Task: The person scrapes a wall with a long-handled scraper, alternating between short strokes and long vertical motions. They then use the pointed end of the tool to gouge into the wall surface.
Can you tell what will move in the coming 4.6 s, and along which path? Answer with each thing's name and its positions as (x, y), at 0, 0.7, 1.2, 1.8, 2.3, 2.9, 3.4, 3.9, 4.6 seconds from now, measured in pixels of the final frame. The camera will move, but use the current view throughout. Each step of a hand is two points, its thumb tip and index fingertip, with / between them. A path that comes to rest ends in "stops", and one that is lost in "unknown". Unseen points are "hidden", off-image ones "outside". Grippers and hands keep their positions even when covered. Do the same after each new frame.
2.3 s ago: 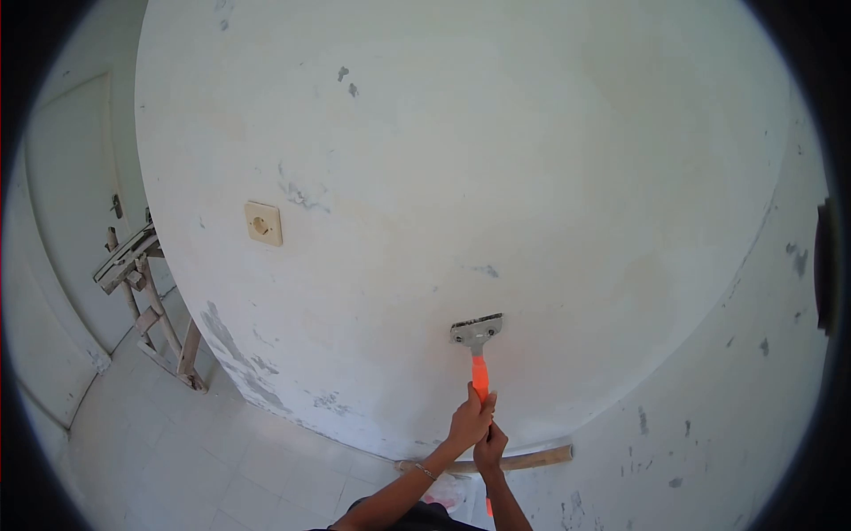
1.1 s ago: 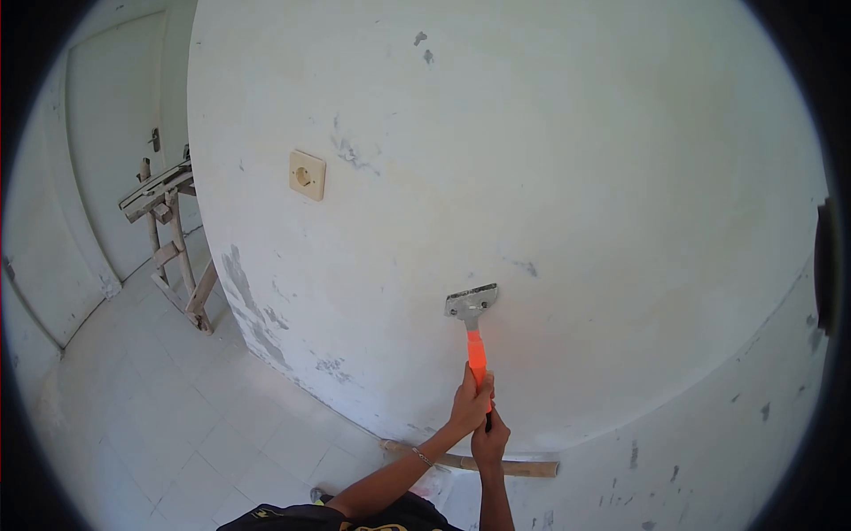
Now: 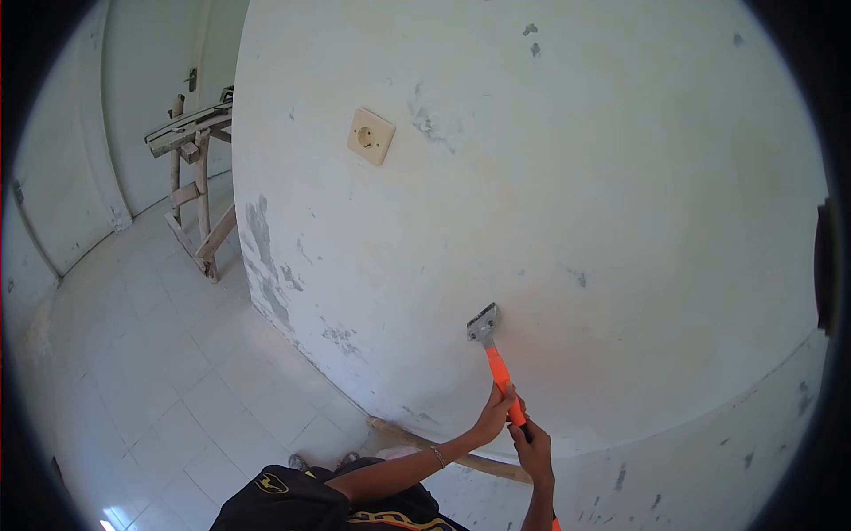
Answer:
long scraper with orange and black handle: (501, 378) (484, 372) (486, 381) (476, 377) (461, 368) (463, 363) (463, 363) (469, 365) (471, 368)
left hand: (508, 382)/(511, 386) (491, 374)/(498, 380) (493, 383)/(496, 388) (486, 384)/(487, 388) (473, 370)/(474, 378) (476, 369)/(475, 371) (475, 368)/(474, 372) (481, 369)/(480, 372) (481, 371)/(480, 373)
right hand: (511, 425)/(513, 417) (498, 417)/(502, 415) (494, 425)/(494, 429) (480, 421)/(481, 425) (467, 415)/(471, 419) (466, 409)/(469, 411) (465, 409)/(467, 412) (468, 410)/(471, 410) (468, 414)/(468, 422)

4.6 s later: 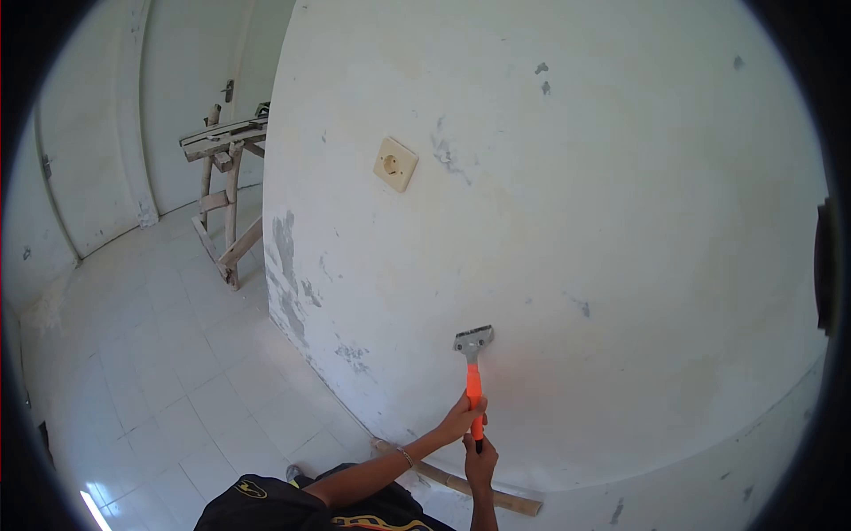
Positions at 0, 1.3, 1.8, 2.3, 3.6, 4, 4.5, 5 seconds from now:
long scraper with orange and black handle: (475, 392) (494, 378) (498, 382) (493, 383) (505, 416) (499, 403) (498, 405) (512, 420)
left hand: (484, 395)/(483, 397) (507, 384)/(507, 388) (510, 390)/(510, 393) (506, 391)/(506, 394) (510, 419)/(513, 421) (507, 407)/(509, 413) (505, 405)/(507, 415) (520, 426)/(519, 426)
right hand: (467, 436)/(467, 444) (496, 427)/(500, 439) (497, 431)/(500, 440) (493, 431)/(495, 440) (502, 451)/(500, 453) (500, 445)/(499, 447) (495, 442)/(494, 443) (510, 450)/(503, 452)

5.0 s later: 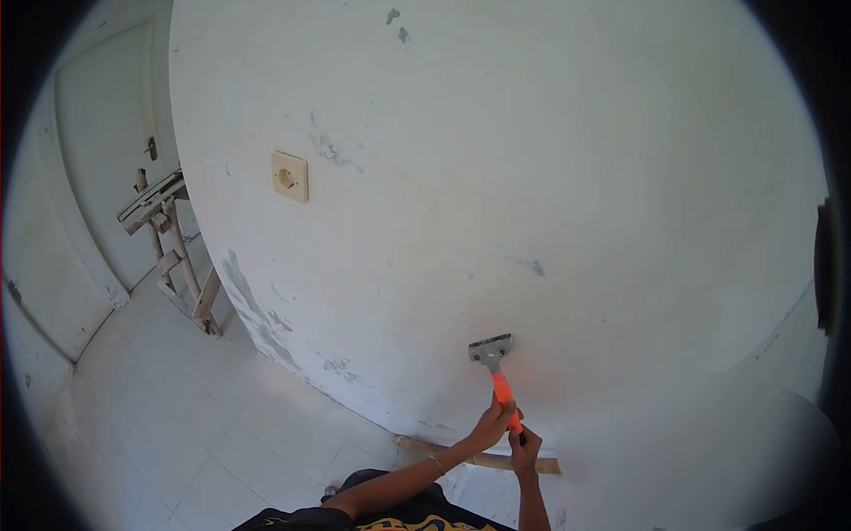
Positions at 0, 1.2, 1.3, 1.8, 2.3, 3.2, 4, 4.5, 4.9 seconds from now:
long scraper with orange and black handle: (504, 396) (497, 386) (501, 397) (490, 380) (491, 383) (498, 380) (506, 369) (502, 389) (503, 385)
left hand: (513, 401)/(514, 400) (508, 392)/(507, 386) (510, 400)/(510, 396) (501, 384)/(502, 378) (502, 386)/(502, 379) (512, 383)/(509, 377) (520, 375)/(516, 368) (517, 393)/(510, 386) (520, 389)/(512, 387)
right hand: (511, 427)/(507, 429) (505, 423)/(500, 424) (507, 428)/(502, 430) (499, 420)/(496, 421) (495, 420)/(494, 421) (500, 420)/(497, 418) (507, 412)/(502, 412) (498, 427)/(494, 428) (502, 420)/(495, 426)

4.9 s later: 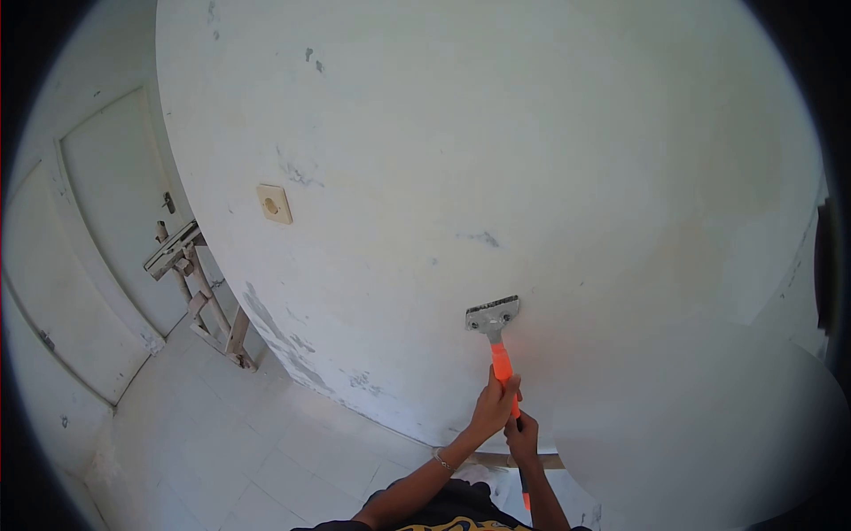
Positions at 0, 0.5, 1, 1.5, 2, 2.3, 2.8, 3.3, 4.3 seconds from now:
long scraper with orange and black handle: (503, 373) (509, 361) (499, 371) (500, 385) (501, 391) (495, 385) stops
left hand: (516, 374)/(511, 373) (522, 365)/(516, 364) (512, 373)/(514, 376) (509, 385)/(512, 388) (511, 394)/(511, 395) (505, 388)/(504, 387) (504, 384)/(502, 381) (505, 387)/(503, 386) (503, 385)/(504, 388)
right hand: (507, 410)/(502, 418) (516, 407)/(513, 418) (515, 412)/(516, 414) (516, 420)/(514, 422) (510, 427)/(509, 428) (506, 423)/(506, 425) stops

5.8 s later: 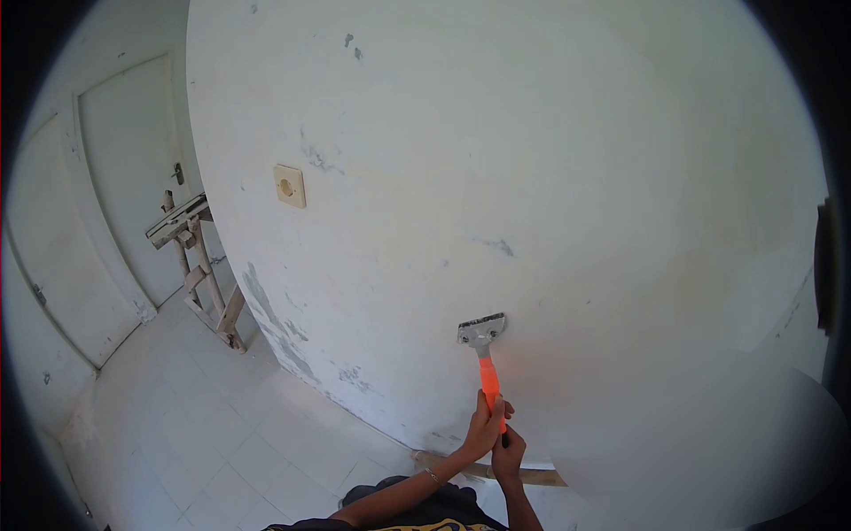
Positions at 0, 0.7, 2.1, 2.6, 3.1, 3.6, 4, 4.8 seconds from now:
long scraper with orange and black handle: (491, 386) (482, 361) (465, 312) (456, 318) (501, 385) (509, 320) (514, 406) (490, 407)
left hand: (499, 394)/(501, 396) (492, 377)/(498, 381) (476, 322)/(482, 330) (456, 354)/(473, 352) (498, 411)/(511, 416) (504, 353)/(522, 374) (514, 430)/(520, 441) (500, 417)/(495, 415)
right hand: (495, 428)/(492, 429) (489, 399)/(488, 396) (473, 388)/(471, 394) (464, 376)/(458, 367) (501, 425)/(493, 420) (514, 389)/(502, 377) (516, 456)/(502, 465) (514, 457)/(499, 474)

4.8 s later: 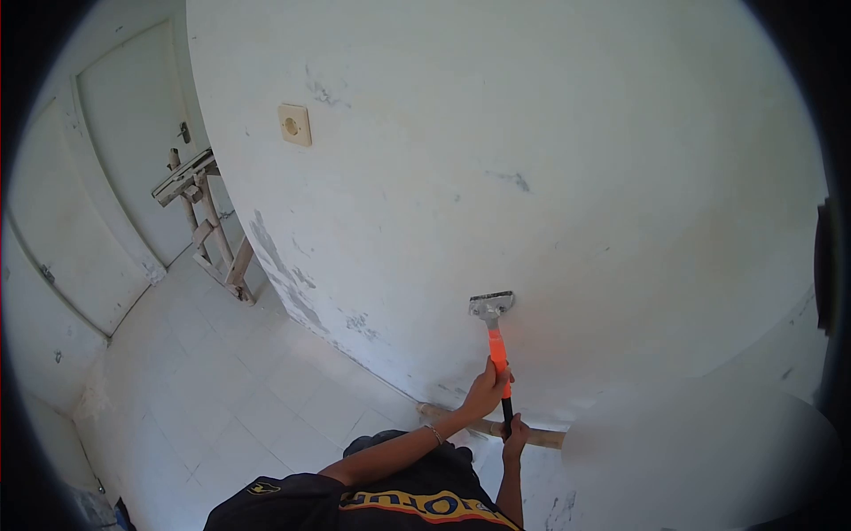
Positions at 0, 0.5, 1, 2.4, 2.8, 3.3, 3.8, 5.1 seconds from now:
long scraper with orange and black handle: (499, 360) (499, 372) (494, 361) (485, 374) (487, 368) (489, 363) (488, 352) (471, 306)
left hand: (508, 371)/(503, 368) (508, 381)/(501, 378) (505, 376)/(497, 373) (494, 385)/(484, 379) (496, 381)/(486, 373) (498, 377)/(488, 371) (499, 365)/(488, 358) (481, 318)/(476, 313)
right hand: (520, 415)/(504, 432) (516, 418)/(503, 432) (516, 414)/(503, 428) (499, 428)/(485, 440) (503, 420)/(489, 433) (506, 416)/(492, 430) (507, 410)/(496, 426) (496, 371)/(479, 390)

